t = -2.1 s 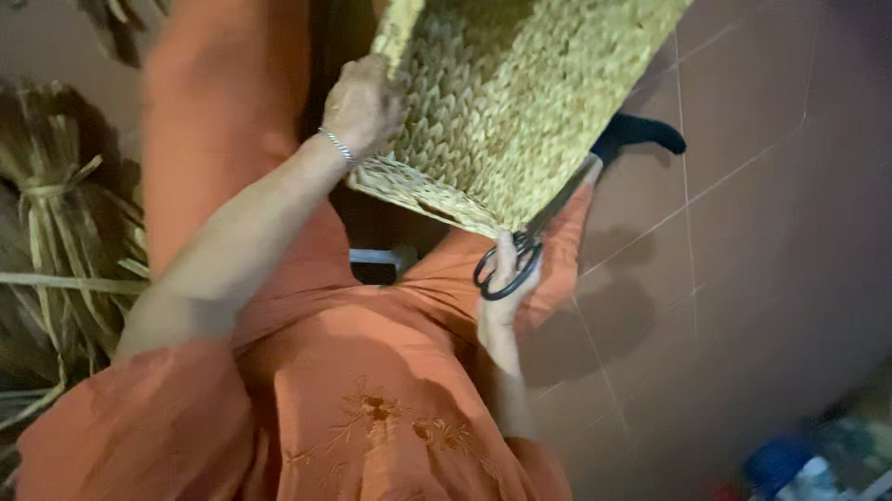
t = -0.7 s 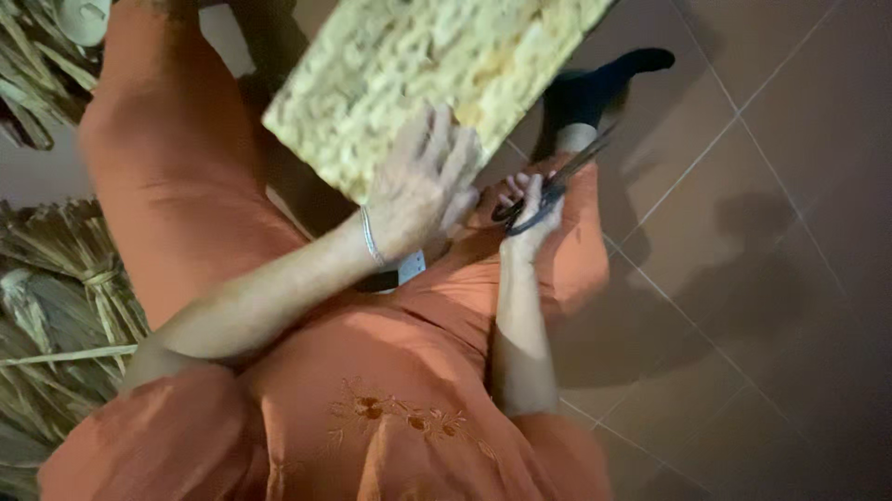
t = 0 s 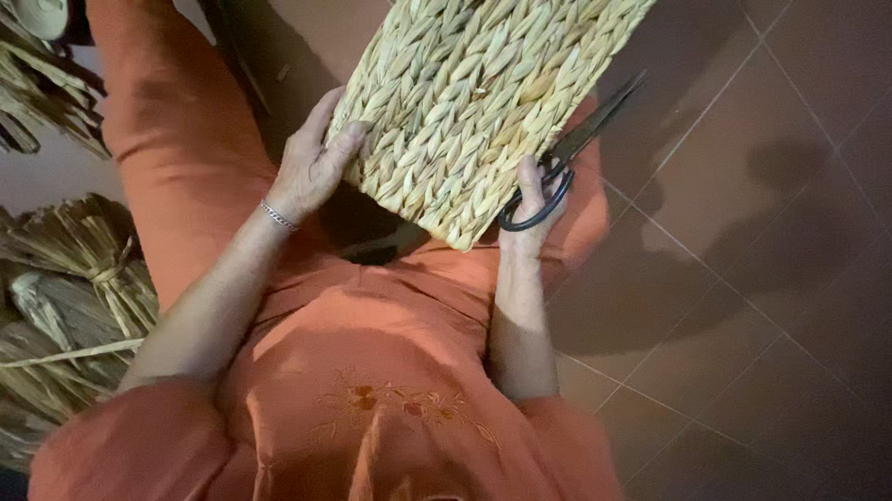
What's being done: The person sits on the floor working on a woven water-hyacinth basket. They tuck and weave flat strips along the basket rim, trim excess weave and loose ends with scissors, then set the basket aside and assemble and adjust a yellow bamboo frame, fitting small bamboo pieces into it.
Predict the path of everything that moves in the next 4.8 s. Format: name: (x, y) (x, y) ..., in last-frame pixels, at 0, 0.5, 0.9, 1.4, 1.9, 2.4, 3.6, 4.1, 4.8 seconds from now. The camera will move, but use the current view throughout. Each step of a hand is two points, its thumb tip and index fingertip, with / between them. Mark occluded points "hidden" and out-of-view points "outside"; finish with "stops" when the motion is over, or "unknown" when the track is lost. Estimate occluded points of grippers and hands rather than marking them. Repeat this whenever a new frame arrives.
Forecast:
woven water-hyacinth basket: (481, 97) (445, 117) (438, 114) (437, 117) (437, 119) (437, 117) (439, 100) (441, 93) (440, 89)
black-handled scissors: (560, 160) (540, 163) (531, 157) (543, 215) (510, 198) (511, 194) (519, 188) (545, 146) (556, 119)
left hand: (357, 129)/(346, 89) (335, 186)/(334, 147) (355, 146)/(349, 112) (422, 127)/(420, 113) (427, 114)/(420, 104) (425, 122)/(424, 106) (337, 20)/(330, 10) (393, 107)/(336, 7) (396, 105)/(339, 5)
right hand: (529, 158)/(542, 142) (505, 165)/(530, 142) (502, 156)/(538, 123) (519, 237)/(552, 203) (500, 226)/(530, 187) (500, 220)/(527, 181) (503, 215)/(533, 166) (534, 185)/(552, 139) (568, 156)/(549, 110)

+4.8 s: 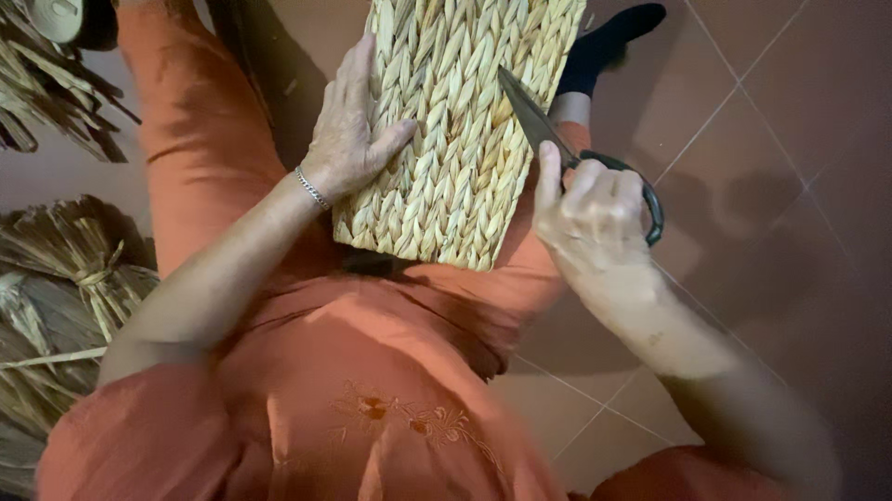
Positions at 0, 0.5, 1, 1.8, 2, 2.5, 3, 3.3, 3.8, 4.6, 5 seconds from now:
woven water-hyacinth basket: (453, 118) (452, 106) (454, 93) (461, 77) (464, 67) (475, 73) (489, 71) (487, 56) (408, 44) (393, 82) (395, 59)
black-handled scissors: (560, 153) (566, 156) (561, 154) (535, 99) (557, 110) (561, 180) (598, 182) (606, 187) (509, 165) (503, 155) (498, 151)
left hand: (408, 129)/(362, 36) (412, 121)/(369, 25) (395, 102)/(359, 28) (389, 143)/(359, 78) (372, 136)/(355, 89) (357, 160)/(381, 164) (338, 99)/(333, 109) (341, 82)/(363, 113) (247, 62)/(228, 49) (241, 67)/(267, 79) (252, 71)/(268, 76)
right hand: (570, 187)/(555, 144) (580, 187)/(561, 149) (569, 192)/(566, 136) (539, 147)/(544, 83) (542, 152)/(577, 97) (538, 168)/(571, 150) (569, 174)/(605, 162) (576, 180)/(615, 170) (524, 134)/(507, 117) (490, 130)/(499, 121) (482, 128)/(493, 117)

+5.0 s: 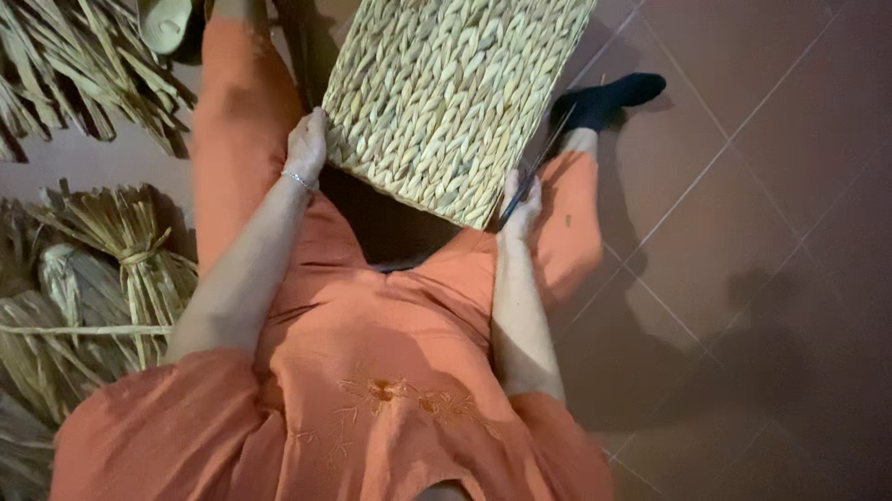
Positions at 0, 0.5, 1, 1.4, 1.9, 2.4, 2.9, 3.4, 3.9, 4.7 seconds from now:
woven water-hyacinth basket: (449, 90) (456, 69) (467, 53) (538, 29) (552, 2) outside outside outside outside outside
black-handled scissors: (530, 181) (518, 185) (528, 186) (547, 194) (585, 201) (636, 135) (799, 42) (767, 34) (521, 172) (410, 152)
left hand: (321, 93)/(331, 102) (330, 93)/(333, 96) (389, 124)/(362, 82) (531, 150)/(565, 56) (608, 80)/outside unknown
right hand: (517, 158)/(526, 151) (510, 151)/(518, 144) (527, 147)/(536, 137) (537, 146)/(543, 139) (582, 179)/(588, 173) (601, 132)/(656, 123) (777, 42)/(864, 17) (745, 19)/outside (514, 138)/(520, 143) (390, 146)/(404, 142)

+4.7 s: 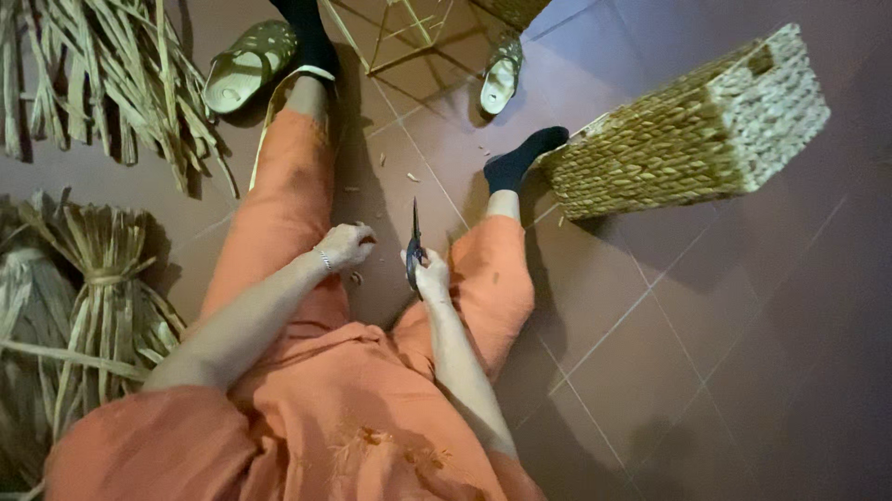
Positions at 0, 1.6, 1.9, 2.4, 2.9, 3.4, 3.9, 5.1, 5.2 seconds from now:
yellow box-shaped frame: (401, 28) (484, 106) (462, 186) (439, 223) (452, 224) (450, 236) (453, 231) (450, 226) (452, 224)
right hand: (396, 242)/(406, 240) (502, 231)/(497, 223) (524, 276)/(509, 255) (504, 298)/(512, 288) (503, 294)/(498, 302) (480, 322)/(487, 327) (487, 302)/(494, 301) (504, 258)/(512, 250) (497, 243)/(508, 232)

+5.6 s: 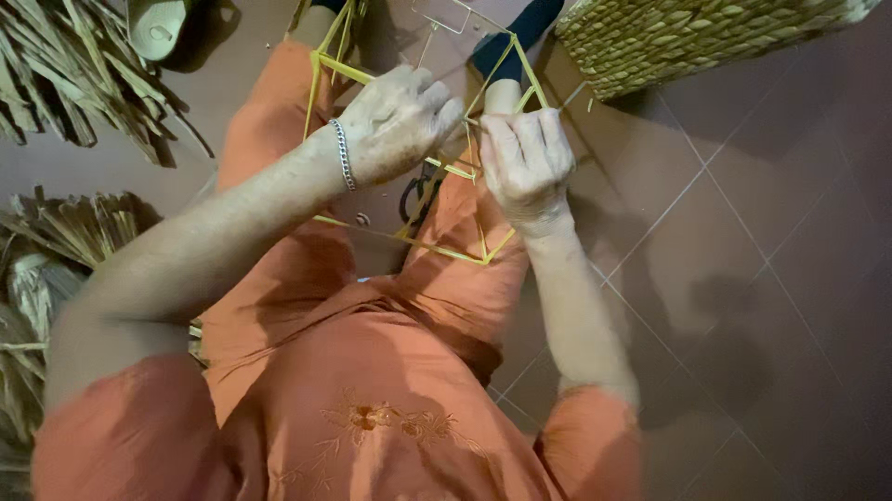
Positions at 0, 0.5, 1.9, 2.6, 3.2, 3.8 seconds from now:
yellow box-shaped frame: (432, 132) (446, 127) (428, 158) (435, 147) (437, 129) (435, 130)
left hand: (441, 129)/(442, 117) (444, 130)/(474, 95) (354, 79)/(339, 82) (382, 99)/(381, 97) (397, 94)/(383, 84) (368, 98)/(345, 82)
right hand: (490, 133)/(489, 121) (494, 138)/(502, 129) (501, 169)/(532, 164) (511, 160)/(526, 170) (517, 147)/(538, 137) (542, 167)/(565, 169)

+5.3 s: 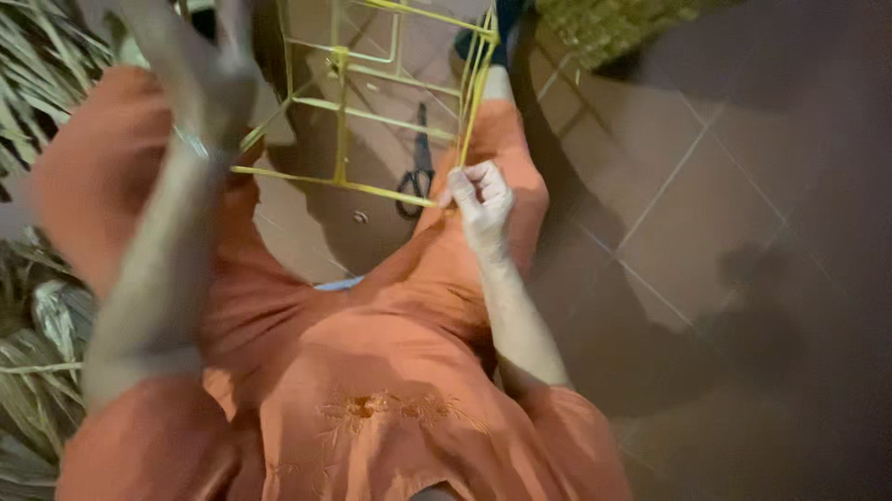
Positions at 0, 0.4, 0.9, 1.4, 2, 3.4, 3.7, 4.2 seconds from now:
yellow box-shaped frame: (369, 97) (281, 39) (275, 41) (372, 58) (342, 60) (325, 40) stops
right hand: (456, 175)/(458, 181) (314, 150)/(310, 141) (437, 115)/(442, 104) (625, 89)/(621, 42) (502, 88)/(515, 59) (492, 92)/(523, 37) (494, 96)/(526, 42) (491, 103)/(522, 48)

